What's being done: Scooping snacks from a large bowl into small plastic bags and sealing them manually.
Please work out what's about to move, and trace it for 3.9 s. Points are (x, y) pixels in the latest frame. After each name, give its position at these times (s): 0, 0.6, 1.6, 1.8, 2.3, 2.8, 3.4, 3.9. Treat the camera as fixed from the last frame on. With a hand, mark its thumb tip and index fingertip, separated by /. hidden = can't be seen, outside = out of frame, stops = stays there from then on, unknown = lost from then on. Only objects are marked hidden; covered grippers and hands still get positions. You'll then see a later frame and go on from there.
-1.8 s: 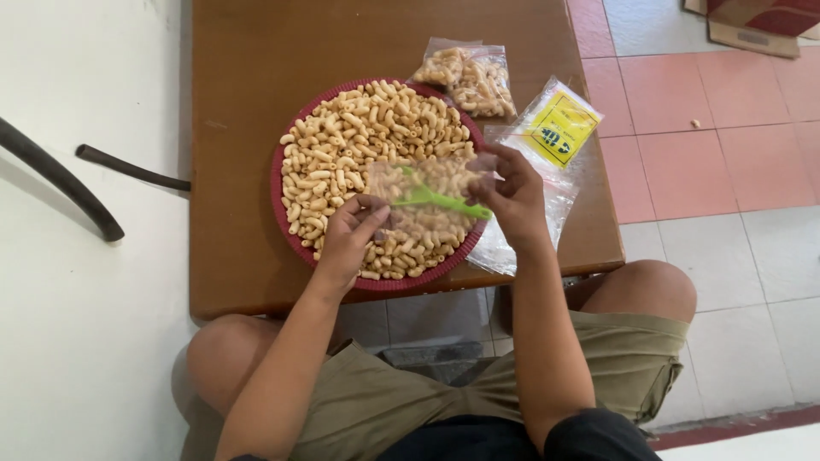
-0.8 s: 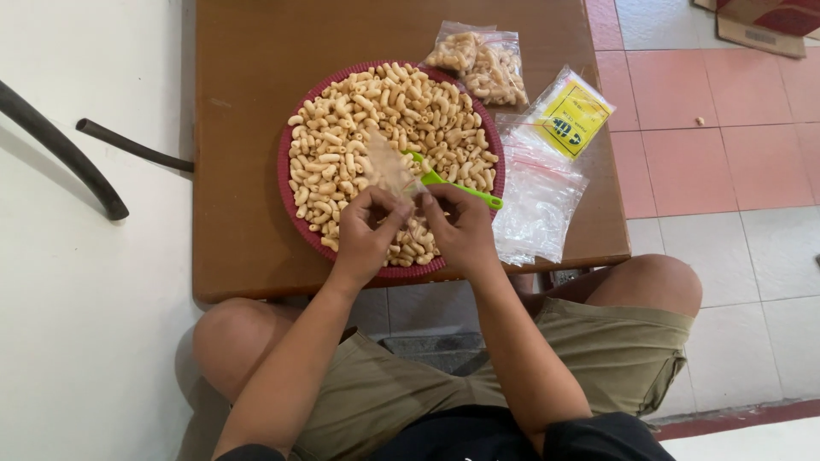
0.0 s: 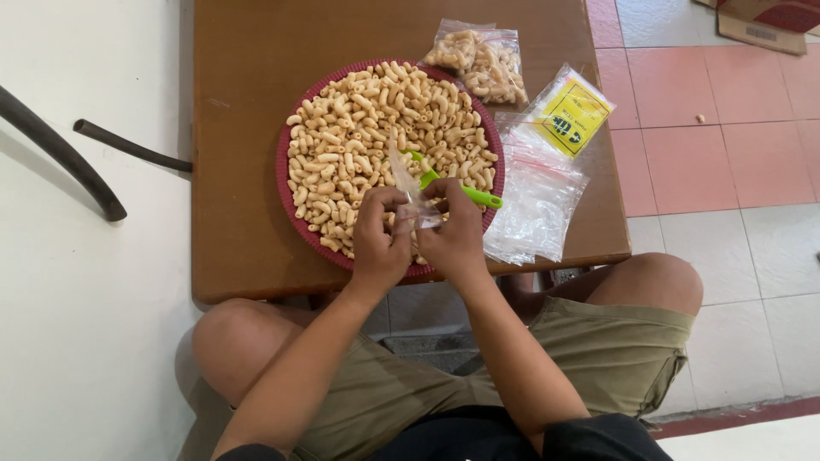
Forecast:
small clear zip bag: (409, 187) (415, 199) (415, 221) (408, 210) (402, 206) stops
left hand: (400, 208)/(404, 201) (385, 209)/(393, 208) (432, 233)/(420, 193) (424, 222)/(404, 183) (416, 217)/(403, 179) (414, 213)/(397, 181) stops
right hand: (420, 215)/(424, 196) (442, 205)/(447, 201) (425, 199)/(442, 192) (430, 199)/(459, 168) (395, 230)/(391, 225) (383, 243)/(377, 224) (393, 226)/(394, 211) (380, 240)/(379, 229)

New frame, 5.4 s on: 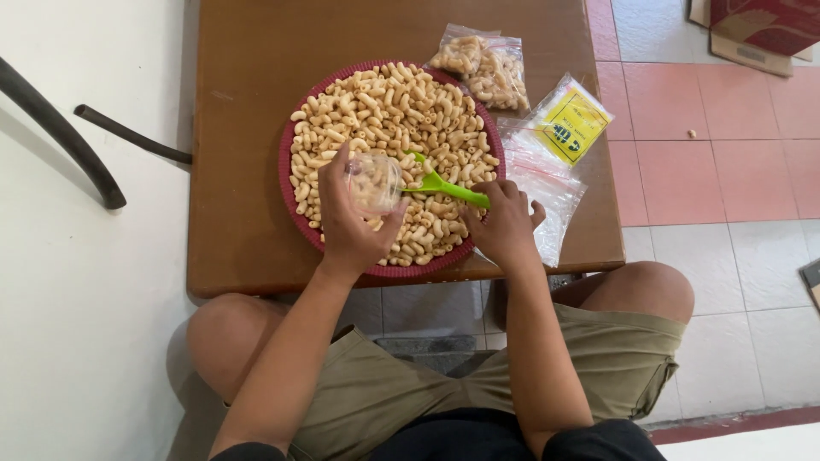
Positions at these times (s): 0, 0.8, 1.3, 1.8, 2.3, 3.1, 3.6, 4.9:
green plastic scoop: (448, 188) (446, 180) (449, 177) (454, 179) (454, 182) (465, 180) (491, 162) (420, 201)
left hand: (403, 197)/(347, 146) (408, 205)/(353, 162) (407, 197)/(359, 147) (388, 198)/(353, 147) (400, 195)/(351, 148) (388, 202)/(353, 146) (397, 198)/(356, 146) (397, 196)/(338, 147)
right hand: (464, 212)/(474, 190) (459, 192)/(470, 173) (480, 177)/(475, 166) (483, 181)/(480, 170) (489, 182)/(485, 172) (508, 172)/(503, 168) (560, 174)/(547, 163) (467, 234)/(456, 220)

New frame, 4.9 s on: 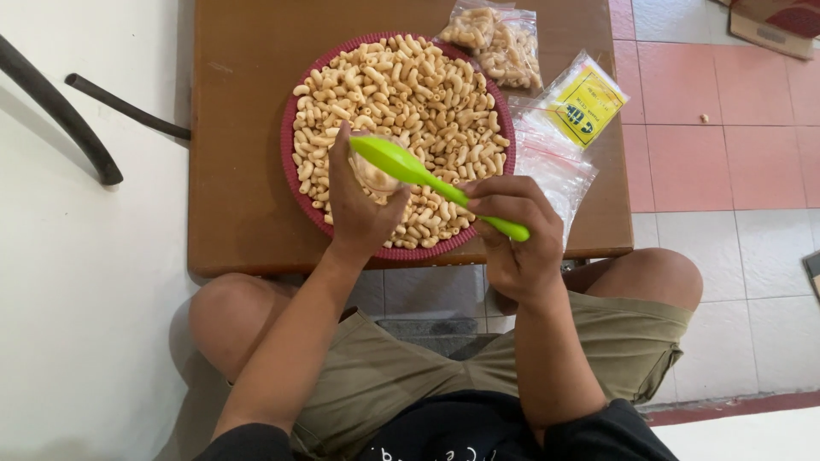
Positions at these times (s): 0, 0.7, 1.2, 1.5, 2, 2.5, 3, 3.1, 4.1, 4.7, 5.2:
small clear zip bag: (375, 177) (372, 159) (373, 159) (375, 161) (373, 158) (353, 153) stops
green plastic scoop: (436, 183) (473, 162) (470, 156) (468, 155) (451, 156) (442, 161) (446, 163) (453, 159) (464, 149) (461, 150) (442, 150)
left hand: (404, 177)/(344, 124) (389, 176)/(346, 126) (391, 177)/(346, 125) (394, 175)/(349, 125) (390, 176)/(347, 124) (373, 170)/(321, 122) stops
right hand: (481, 218)/(469, 204) (511, 161)/(506, 153) (514, 161)/(510, 154) (512, 161)/(507, 153) (495, 162)/(490, 155) (487, 162)/(481, 157) (491, 164)/(485, 160) (498, 161)/(493, 156) (500, 162)/(498, 152) (500, 164)/(499, 153) (480, 166)/(479, 155)

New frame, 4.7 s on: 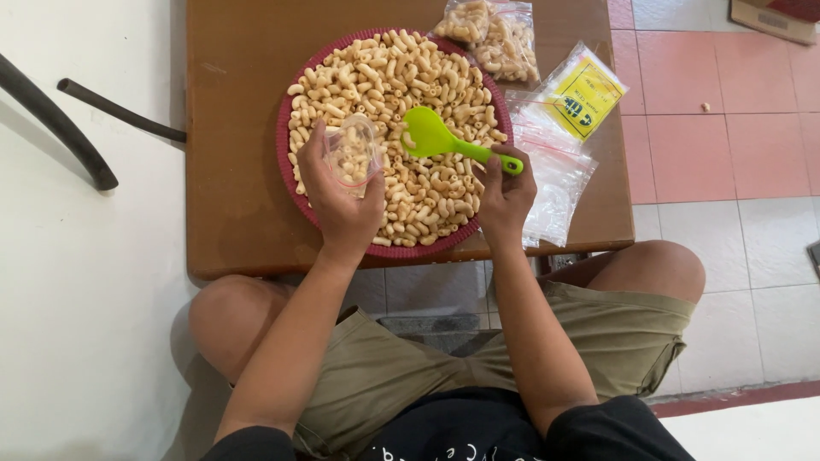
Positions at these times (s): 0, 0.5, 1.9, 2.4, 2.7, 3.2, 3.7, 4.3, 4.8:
small clear zip bag: (354, 152) (349, 152) (378, 161) stops
green plastic scoop: (457, 145) (439, 145) (501, 132) (499, 132) (463, 154) (470, 153) (502, 136) (506, 127) (460, 156)
left hand: (372, 169)/(320, 121) (370, 167)/(315, 120) (393, 178)/(343, 122) (394, 174)/(345, 121) (392, 176)/(342, 123) (392, 175)/(342, 124) (399, 182)/(350, 124) (393, 177)/(347, 124) (390, 179)/(347, 124)
right hand: (498, 158)/(496, 147) (477, 161)/(476, 150) (591, 156)/(577, 138) (567, 173)/(562, 150) (490, 161)/(490, 154) (515, 154)/(510, 149) (568, 149)/(559, 139) (569, 167)/(565, 143) (492, 158)/(489, 150)

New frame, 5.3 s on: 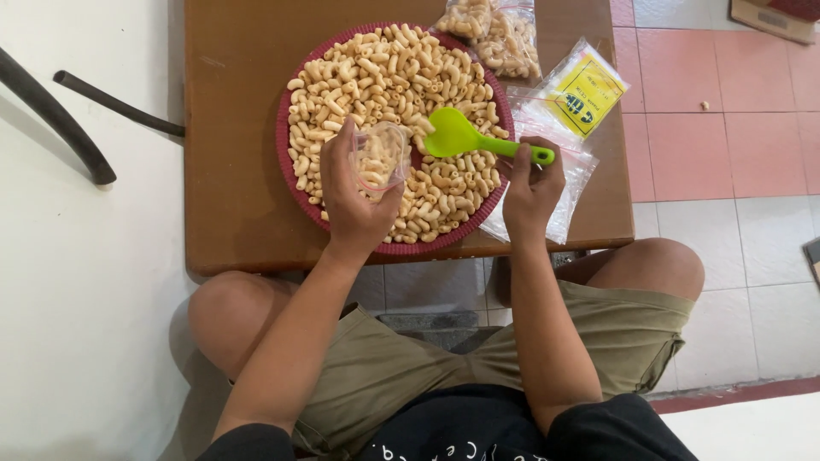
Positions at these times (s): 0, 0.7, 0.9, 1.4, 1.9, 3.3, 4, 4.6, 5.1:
green plastic scoop: (483, 142) (453, 154) (451, 158) (480, 149) (515, 128) (454, 147) (508, 133) (515, 121) (456, 149)
right hand: (528, 146)/(525, 138) (474, 161)/(475, 154) (482, 161)/(479, 153) (530, 153)/(526, 146) (599, 158)/(591, 141) (490, 157)/(487, 148) (579, 150)/(569, 139) (582, 163)/(579, 140) (487, 158)/(486, 149)

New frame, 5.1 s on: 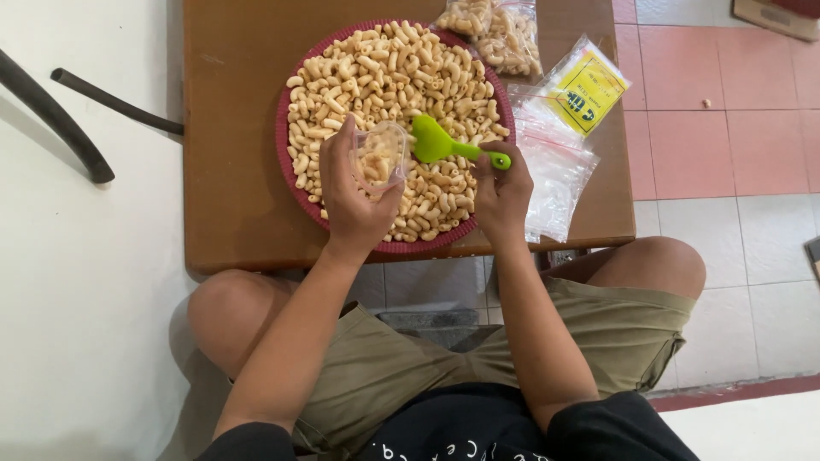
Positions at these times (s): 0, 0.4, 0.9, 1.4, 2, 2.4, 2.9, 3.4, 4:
green plastic scoop: (457, 147) (470, 148) (468, 149) (460, 154) (498, 133) (484, 148) (465, 149) (508, 124) (463, 153)
right hand: (488, 157)/(487, 147) (513, 152)/(510, 144) (514, 152)/(509, 145) (503, 154)/(498, 151) (564, 144)/(555, 138) (568, 179)/(559, 157) (539, 199)/(531, 177) (570, 163)/(564, 141) (499, 152)/(496, 147)

